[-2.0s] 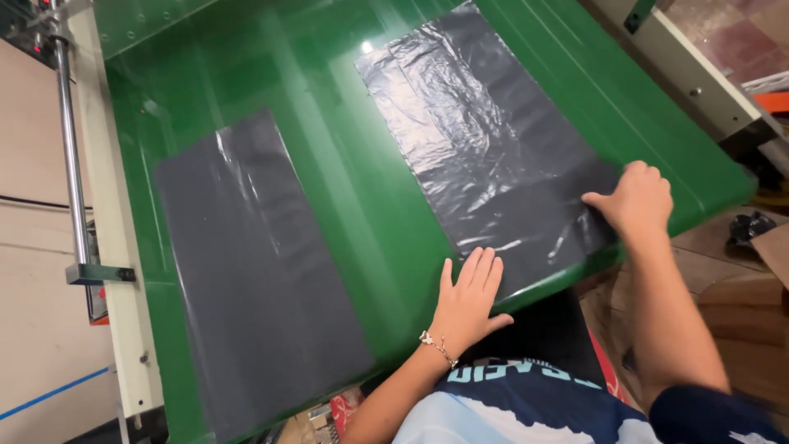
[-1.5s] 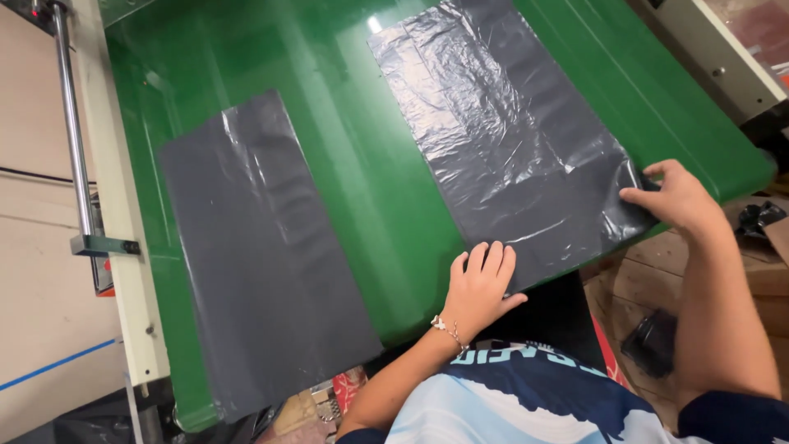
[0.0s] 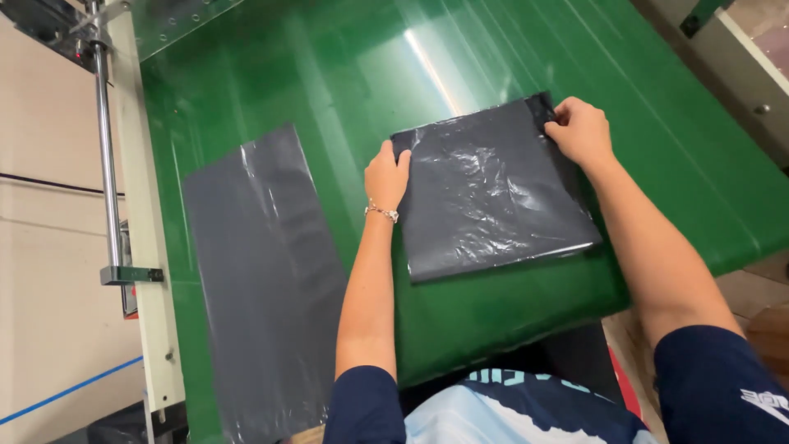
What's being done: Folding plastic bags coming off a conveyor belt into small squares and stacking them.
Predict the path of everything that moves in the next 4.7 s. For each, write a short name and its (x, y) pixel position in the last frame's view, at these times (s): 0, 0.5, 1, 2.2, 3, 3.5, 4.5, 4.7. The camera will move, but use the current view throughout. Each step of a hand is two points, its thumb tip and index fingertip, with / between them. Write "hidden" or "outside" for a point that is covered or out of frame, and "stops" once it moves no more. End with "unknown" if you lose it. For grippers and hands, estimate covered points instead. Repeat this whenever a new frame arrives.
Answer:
black plastic bag: (496, 187) (493, 188) (494, 204) (481, 221) (519, 225) stops
black plastic bag: (261, 284) (261, 284) (261, 284) (261, 284) (261, 284) (261, 284) (259, 319) (258, 322)
left hand: (409, 152)/(394, 148) (422, 145)/(393, 135) (456, 222)/(446, 187) (444, 274)/(420, 220) (486, 213)/(469, 226) (468, 224)/(439, 227) (278, 407)/(276, 389) (257, 417)/(259, 405)
right hand: (548, 127)/(555, 118) (518, 127)/(530, 87) (536, 149)/(533, 144) (517, 208)/(535, 159) (544, 239)/(537, 242) (574, 271)/(582, 259) (327, 353)/(318, 359) (329, 351)/(318, 357)

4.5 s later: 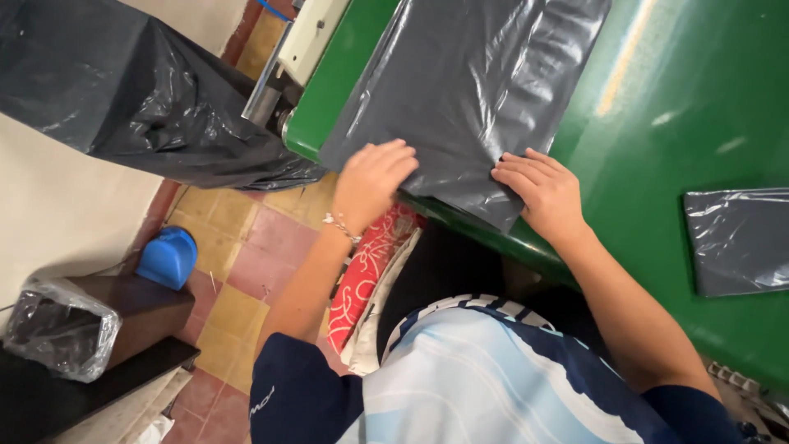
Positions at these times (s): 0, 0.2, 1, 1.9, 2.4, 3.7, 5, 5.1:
black plastic bag: (475, 86) (481, 88) (543, 84) (544, 70) (537, 72) (542, 68) (523, 117) (527, 114)
left hand: (404, 174)/(416, 160) (380, 165)/(390, 157) outside (411, 107)/(415, 104) (417, 127)/(414, 115) (494, 121)/(481, 96) (454, 117)/(424, 74) (467, 159)/(460, 112)
right hand: (512, 177)/(494, 175) (535, 179)/(511, 173) (656, 42)/(665, 21) (617, 173)/(636, 171) (606, 165)/(622, 166) (639, 111)/(668, 93) (604, 146)/(599, 143) (603, 162)/(600, 144)

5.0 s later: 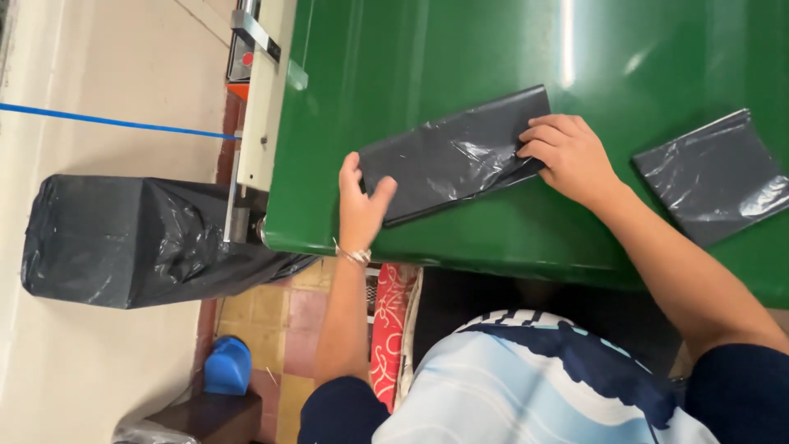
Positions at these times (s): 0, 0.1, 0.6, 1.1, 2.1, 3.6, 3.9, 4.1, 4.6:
black plastic bag: (454, 155) (455, 153) (501, 163) (511, 156) (749, 189) hidden hidden hidden hidden
left hand: (392, 181)/(355, 155) (417, 213)/(392, 179) (486, 210)/(472, 211) (484, 140)/(463, 129) (730, 157)/(698, 132) (754, 300)/(755, 306) (773, 316)/(770, 320) (757, 315)/(754, 319) (659, 293)/(655, 298)
right hand: (534, 154)/(527, 154) (543, 166)/(531, 152) (477, 234)/(466, 220) (531, 183)/(522, 174) (778, 213)/outside unknown

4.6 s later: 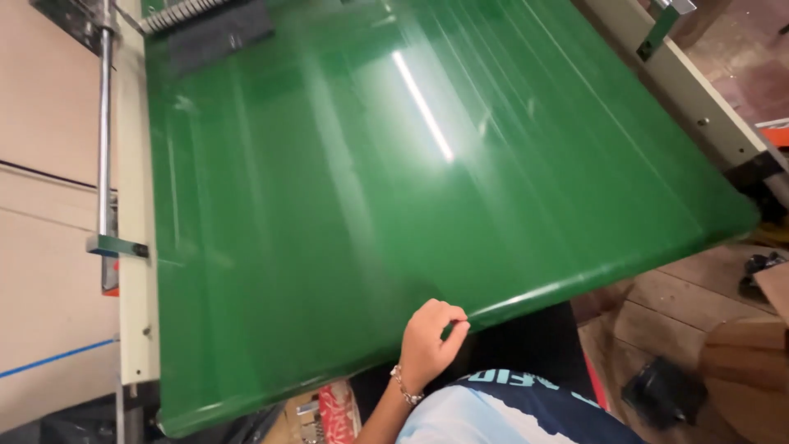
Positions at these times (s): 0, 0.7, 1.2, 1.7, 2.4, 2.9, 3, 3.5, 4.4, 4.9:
black plastic bag: hidden (443, 84) (492, 183) (496, 207) (459, 203) (459, 202) (460, 202) (455, 221) (461, 229) (474, 229)
left hand: (463, 320)/(463, 325) (457, 332)/(449, 326) (507, 318)/(489, 286) (457, 333)/(482, 325) (375, 164)/(369, 172) (374, 160)/(364, 150) (414, 185)/(408, 178) (412, 248)/(397, 208) (437, 251)/(410, 207) (436, 297)/(423, 293)
right hand: (745, 384)/(705, 350) (586, 187)/(615, 163) (598, 239)/(642, 223) (618, 266)/(613, 225) (517, 110)/(509, 151) (478, 141)/(487, 113) (478, 142)/(482, 118) (519, 196)/(514, 200) (461, 238)/(473, 189) (446, 299)/(432, 265)

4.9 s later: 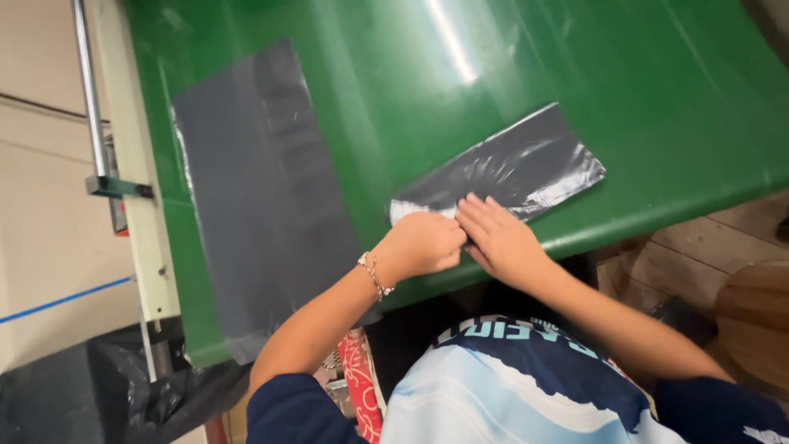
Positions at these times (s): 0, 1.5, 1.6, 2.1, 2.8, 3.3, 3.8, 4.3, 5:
black plastic bag: (505, 175) (542, 161) stops
black plastic bag: (261, 197) (282, 239) (283, 236) (276, 233) (312, 202) (327, 165) (318, 167) (319, 202) (330, 208)
left hand: (459, 250)/(445, 245) (299, 350)/(275, 308) (266, 347)/(265, 319) (249, 345)/(241, 335) (201, 240)/(200, 242) (215, 168)/(210, 170) (290, 212)/(273, 188) (258, 261)/(238, 234) (315, 292)/(307, 296)
right hand: (469, 251)/(455, 215) (356, 315)/(313, 291) (342, 303)/(308, 290) (330, 273)/(327, 272) (351, 145)/(349, 146) (302, 97)/(302, 67) (296, 102)/(290, 86) (360, 184)/(355, 191) (342, 280)/(306, 262)

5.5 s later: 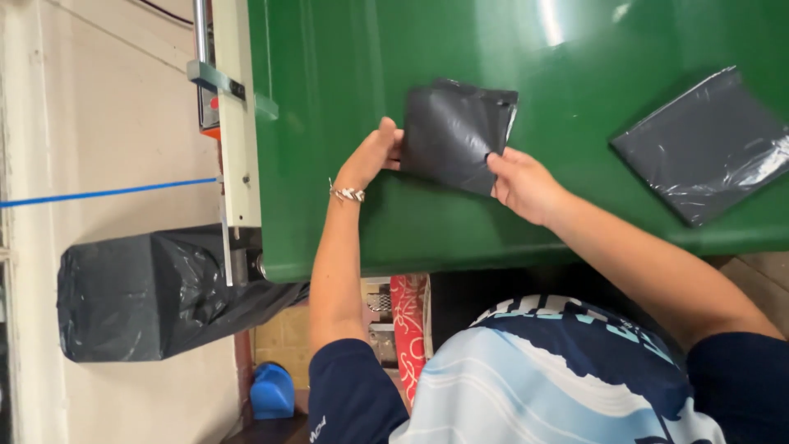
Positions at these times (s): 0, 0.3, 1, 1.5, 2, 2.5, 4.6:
black plastic bag: (456, 137) (465, 130) (639, 147) (729, 153) (732, 146) (740, 153) hidden
left hand: (391, 114)/(426, 144) (425, 124)/(410, 137) (585, 176)/(554, 163) (671, 123)/(641, 116) (679, 117)/(653, 121) (707, 125)/(679, 97) outside
right hand: (492, 160)/(483, 155) (495, 144)/(489, 142) (647, 160)/(696, 117) (766, 177)/outside (742, 186)/outside (765, 181)/outside outside

